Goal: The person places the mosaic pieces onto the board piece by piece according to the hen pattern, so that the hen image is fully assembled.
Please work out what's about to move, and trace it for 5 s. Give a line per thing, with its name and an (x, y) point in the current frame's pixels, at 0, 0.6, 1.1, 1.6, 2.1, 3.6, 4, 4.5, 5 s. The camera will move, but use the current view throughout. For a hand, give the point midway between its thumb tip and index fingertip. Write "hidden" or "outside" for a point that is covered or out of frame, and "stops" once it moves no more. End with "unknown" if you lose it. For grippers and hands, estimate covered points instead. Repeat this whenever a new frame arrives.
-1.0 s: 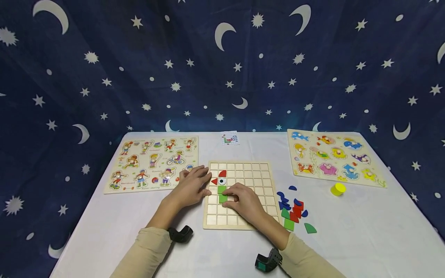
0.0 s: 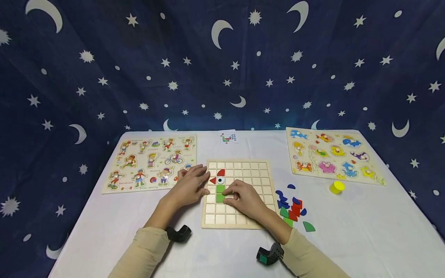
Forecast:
dark green quarter-circle tile: (284, 212) (284, 212) (284, 212) (284, 212) (283, 204) (284, 199) (283, 195) stops
right hand: (223, 199) (234, 195) (280, 195) (290, 207) (287, 202) (286, 202) (289, 200) stops

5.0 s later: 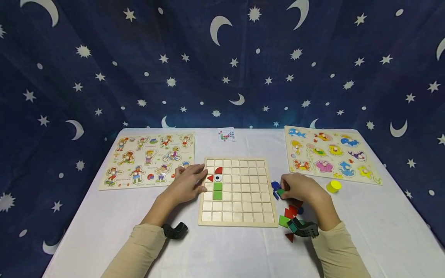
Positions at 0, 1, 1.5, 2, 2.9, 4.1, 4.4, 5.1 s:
dark green quarter-circle tile: (281, 192) (246, 189) (228, 195) (218, 204) stops
right hand: (284, 196) (245, 191) (228, 198) (219, 204) (219, 208) (254, 205) (279, 217) (285, 226)

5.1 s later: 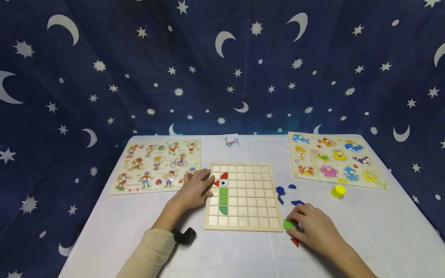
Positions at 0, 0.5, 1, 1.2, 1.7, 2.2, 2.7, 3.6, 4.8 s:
light green square tile: (289, 224) (290, 223) (279, 215) (264, 214) (239, 208) (235, 209) stops
right hand: (290, 229) (292, 227) (281, 219) (266, 217) (239, 210) (235, 211) (234, 211) (239, 208) (309, 230)

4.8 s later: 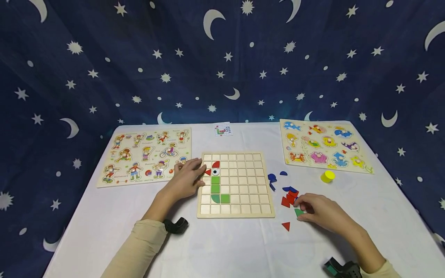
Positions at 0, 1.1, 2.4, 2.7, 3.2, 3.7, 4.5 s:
dark green quarter-circle tile: (299, 212) (245, 198) (234, 198) stops
right hand: (299, 216) (248, 200) (235, 199) (235, 199) (235, 199) (241, 196) (287, 231)

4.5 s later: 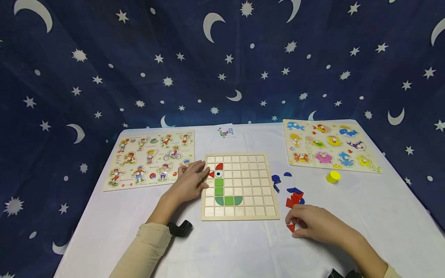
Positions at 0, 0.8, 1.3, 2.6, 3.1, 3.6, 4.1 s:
red triangle tile: (291, 228) (291, 224) (268, 209) (229, 211) stops
right hand: (291, 233) (290, 230) (268, 213) (229, 212) (229, 212) (240, 200) (286, 200)

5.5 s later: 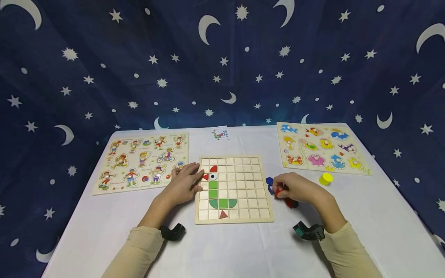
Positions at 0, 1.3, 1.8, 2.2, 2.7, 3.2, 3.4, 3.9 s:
red quarter-circle tile: (279, 190) (223, 191) stops
right hand: (277, 196) (224, 191) (224, 192) (224, 192) (224, 194) (254, 181) (280, 184) (290, 192)

